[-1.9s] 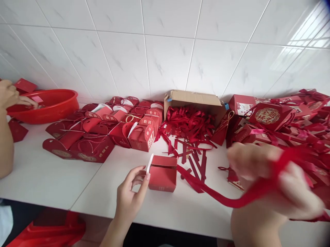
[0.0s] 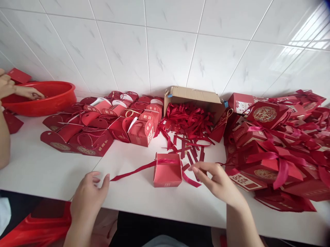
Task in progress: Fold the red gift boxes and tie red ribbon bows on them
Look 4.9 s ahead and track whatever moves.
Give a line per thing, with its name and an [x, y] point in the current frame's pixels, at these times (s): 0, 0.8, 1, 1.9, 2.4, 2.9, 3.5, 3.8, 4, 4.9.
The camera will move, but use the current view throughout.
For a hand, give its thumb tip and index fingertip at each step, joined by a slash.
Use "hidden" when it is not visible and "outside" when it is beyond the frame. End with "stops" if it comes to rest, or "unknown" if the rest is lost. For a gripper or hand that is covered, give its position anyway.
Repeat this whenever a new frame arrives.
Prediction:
red gift box with gold characters on its flaps: [168, 171] [168, 171] [168, 171] [169, 172] [168, 177] [168, 177] [168, 180] [168, 179] [167, 178] [164, 171]
red satin ribbon: [157, 163] [164, 160] [167, 161] [170, 161] [169, 163] [169, 165] [174, 149] [170, 151] [167, 147] [164, 164]
left hand: [110, 174]/[105, 177] [119, 157]/[128, 157] [121, 156]/[124, 153] [132, 141]/[133, 136] [153, 137]/[156, 135] [153, 138]/[157, 135] [174, 145]/[160, 141] [167, 145]/[167, 135] [162, 139]/[164, 135] [122, 173]/[120, 170]
right hand: [192, 168]/[191, 178] [202, 161]/[200, 159] [211, 158]/[210, 160] [218, 135]/[219, 136] [197, 131]/[194, 136] [196, 135]/[193, 136] [179, 148]/[171, 146] [181, 146]/[171, 152] [182, 145]/[167, 150] [210, 159]/[210, 164]

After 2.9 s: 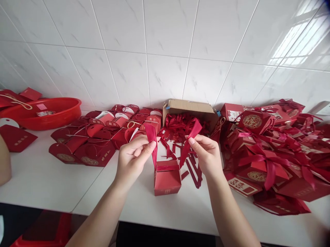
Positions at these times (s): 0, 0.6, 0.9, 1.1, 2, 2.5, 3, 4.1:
red satin ribbon: [168, 167] [172, 153] [169, 156] [166, 152] [164, 171] [166, 169] [165, 170] [167, 173]
left hand: [154, 144]/[157, 142] [172, 149]/[160, 147] [166, 150]/[166, 142] [161, 146]/[163, 142] [125, 181]/[123, 178] [141, 175]/[138, 168] [157, 173]/[153, 166] [162, 174]/[152, 179]
right hand: [190, 141]/[188, 142] [175, 151]/[169, 150] [177, 150]/[169, 155] [179, 150]/[166, 155] [207, 164]/[208, 170] [288, 147]/outside unknown

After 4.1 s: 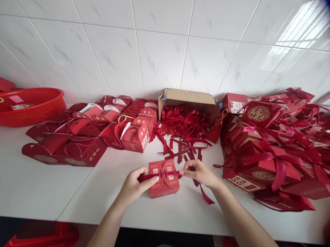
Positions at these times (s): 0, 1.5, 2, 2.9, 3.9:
red gift box with gold characters on its flaps: [163, 178] [163, 179] [162, 188] stops
left hand: [157, 176]/[146, 181] [153, 171]/[148, 180] [160, 163]/[161, 170] [158, 175]/[154, 175] [156, 174]/[158, 171]
right hand: [179, 173]/[186, 177] [165, 170]/[163, 177] [166, 178]/[165, 182] [163, 171]/[169, 168] [162, 175]/[160, 178]

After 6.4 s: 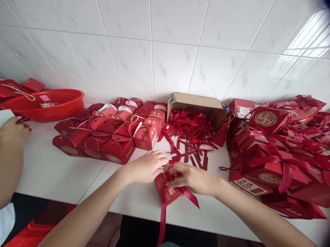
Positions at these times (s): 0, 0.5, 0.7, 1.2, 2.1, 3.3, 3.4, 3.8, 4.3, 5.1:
red satin ribbon: [169, 180] [169, 183] [169, 183] [169, 179] [174, 181] [175, 179] [175, 179] [174, 179] [175, 179] [177, 179]
left hand: [164, 171]/[164, 174] [166, 181]/[165, 182] [168, 176]/[166, 179] [174, 175]/[163, 177] [176, 177]/[162, 176] [174, 178]/[161, 178] [174, 177]/[160, 179] [174, 172]/[170, 179] [175, 179]/[175, 178] [179, 179]/[169, 180]
right hand: [174, 183]/[165, 188] [176, 182]/[166, 188] [176, 182]/[166, 188] [177, 182]/[171, 190] [184, 176]/[194, 183] [187, 174]/[182, 169] [187, 172]/[181, 171] [186, 173]/[181, 171] [187, 175]/[185, 173] [191, 171]/[194, 173]

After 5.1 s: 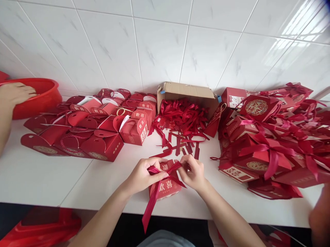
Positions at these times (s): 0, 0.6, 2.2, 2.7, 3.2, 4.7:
red gift box with gold characters on its flaps: [166, 180] [167, 181] outside [300, 118] stops
red satin ribbon: [166, 174] [167, 172] outside [312, 98] stops
red gift box with plain rounded flaps: [104, 145] [104, 145] [104, 145] [104, 145] [102, 148] [157, 180]
right hand: [180, 165]/[183, 167] [178, 162]/[175, 158] outside outside/[310, 79] [183, 180]/[176, 176] unknown

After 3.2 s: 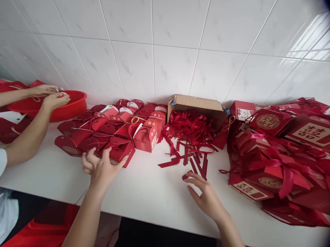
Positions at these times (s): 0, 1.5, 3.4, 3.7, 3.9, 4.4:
red gift box with plain rounded flaps: [119, 152] [169, 186] [171, 187] [170, 186] [167, 186] [164, 190]
red satin ribbon: hidden hidden [195, 178] [256, 190] [187, 183] [168, 194]
left hand: [125, 155]/[110, 149] [159, 197]/[168, 180] [161, 179]/[163, 167] [157, 191]/[156, 183] [155, 187]/[153, 183] [149, 184]/[144, 181]

